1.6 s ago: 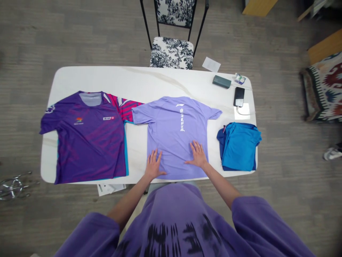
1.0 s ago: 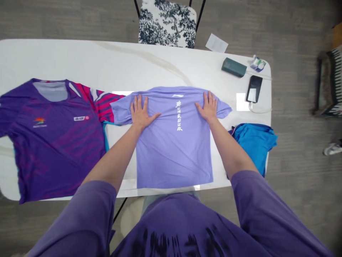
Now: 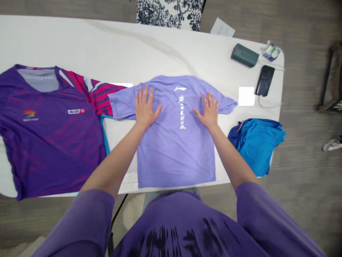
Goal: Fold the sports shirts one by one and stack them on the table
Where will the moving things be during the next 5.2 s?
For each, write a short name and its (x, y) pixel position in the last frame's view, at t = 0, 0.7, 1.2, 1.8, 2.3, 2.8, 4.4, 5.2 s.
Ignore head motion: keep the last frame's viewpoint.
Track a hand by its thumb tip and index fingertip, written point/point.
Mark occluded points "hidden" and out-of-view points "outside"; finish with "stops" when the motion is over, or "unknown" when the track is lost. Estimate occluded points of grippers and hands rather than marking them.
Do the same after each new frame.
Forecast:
lavender sports T-shirt: (176, 128) (176, 128) (178, 127) (181, 123) (182, 124) (176, 121) (173, 125) (169, 122)
left hand: (162, 110)/(152, 92) (134, 102)/(122, 85) (100, 106)/(94, 101) (102, 103)/(99, 101) (158, 80)/(152, 79) (198, 106)/(196, 100) (247, 112)/(249, 108) (175, 110)/(174, 102)
right hand: (194, 112)/(205, 96) (192, 119)/(200, 105) (130, 195)/(136, 190) (136, 201)/(137, 197) (177, 209)/(176, 206) (200, 183)/(200, 180) (237, 190)/(236, 189) (190, 197)/(190, 194)

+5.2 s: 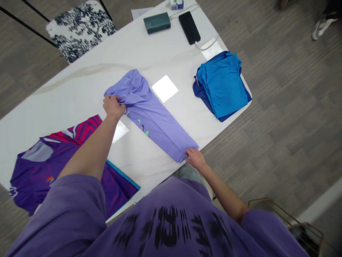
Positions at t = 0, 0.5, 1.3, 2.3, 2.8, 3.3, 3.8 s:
lavender sports T-shirt: (152, 120) (146, 122) (170, 140) (161, 171) outside (111, 114) (127, 107)
left hand: (126, 104)/(122, 99) (172, 134)/(167, 127) (184, 174)/(184, 168) (182, 188)/(183, 185) (161, 225)/(163, 216) (100, 107)/(102, 107) (111, 98)/(109, 101)
right hand: (187, 157)/(186, 155) (186, 150)/(185, 147) (206, 154)/(199, 154) (206, 168)/(202, 167) (201, 192)/(195, 192) (131, 89)/(129, 87) (130, 85)/(133, 81)

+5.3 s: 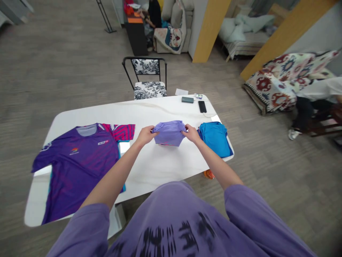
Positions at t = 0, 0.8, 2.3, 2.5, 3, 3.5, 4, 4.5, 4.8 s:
lavender sports T-shirt: (169, 133) (223, 135) (216, 136) stops
left hand: (159, 133)/(158, 133) (221, 125)/(217, 122) (115, 182)/(114, 183) (104, 191)/(102, 190) (101, 192)/(101, 190) (100, 189)/(101, 190) (104, 188)/(105, 189) (106, 188)/(108, 189) (110, 189)/(111, 189)
right hand: (183, 132)/(184, 130) (239, 126)/(240, 121) (172, 164)/(171, 163) (148, 163)/(148, 161) (121, 149)/(123, 148) (118, 130)/(121, 127) (119, 125)/(121, 125) (120, 124)/(121, 123) (125, 124)/(126, 123)

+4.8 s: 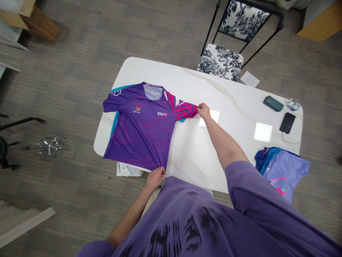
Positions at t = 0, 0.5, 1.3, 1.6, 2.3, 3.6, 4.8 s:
purple jersey with pink striped sleeve: (143, 126) (186, 136) (235, 147) (227, 149) (221, 150) (216, 146) (216, 146)
left hand: (165, 174)/(165, 174) (209, 184)/(210, 184) (241, 179)/(237, 177) (207, 178)/(204, 174) (199, 179)/(197, 178) (218, 139)/(215, 129) (213, 128)/(212, 119)
right hand: (198, 109)/(198, 107) (241, 122)/(240, 120) (269, 156)/(266, 154) (250, 187)/(247, 185) (240, 195)/(240, 192) (240, 146)/(245, 139) (249, 140)/(256, 135)

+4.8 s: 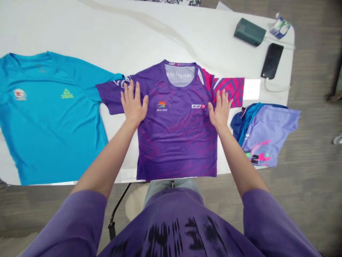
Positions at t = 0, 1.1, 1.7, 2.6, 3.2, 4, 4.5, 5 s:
purple jersey with pink striped sleeve: (177, 121) (177, 121) (176, 127) (175, 124) (184, 122) (187, 125) stops
left hand: (147, 100)/(138, 85) (64, 93)/(60, 87) (75, 92)/(73, 91) (65, 62)/(63, 60) (196, 86)/(193, 80) (262, 99)/(260, 97) (262, 106)/(258, 104) (252, 71)/(252, 65)
right hand: (209, 105)/(219, 93) (159, 184)/(160, 182) (119, 187)/(126, 183) (135, 199)/(133, 195) (201, 177)/(200, 173) (238, 178)/(237, 176) (236, 178)/(234, 176) (232, 196)/(229, 193)

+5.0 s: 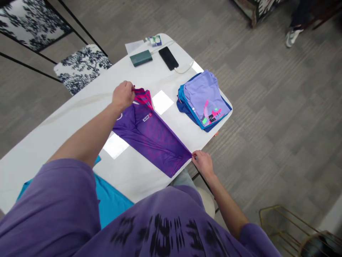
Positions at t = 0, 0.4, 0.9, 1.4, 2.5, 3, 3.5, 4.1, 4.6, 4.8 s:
purple jersey with pink striped sleeve: (151, 136) (139, 141) (139, 138) (144, 145) (147, 153) (130, 166) (135, 135) (135, 133) (129, 138) (130, 142)
left hand: (134, 92)/(133, 89) (105, 134)/(103, 130) (150, 144)/(146, 139) (155, 155)/(152, 151) (167, 198)/(170, 195) (129, 222)/(133, 216) (106, 128)/(103, 128) (110, 130)/(106, 130) (98, 142)/(97, 142) (100, 159)/(99, 158)
right hand: (194, 156)/(193, 157) (172, 175)/(171, 173) (167, 166)/(170, 161) (173, 168)/(173, 165) (186, 178)/(184, 178) (157, 188)/(154, 186) (123, 114)/(125, 110) (128, 115)/(130, 109) (123, 120)/(125, 117) (131, 130)/(134, 126)

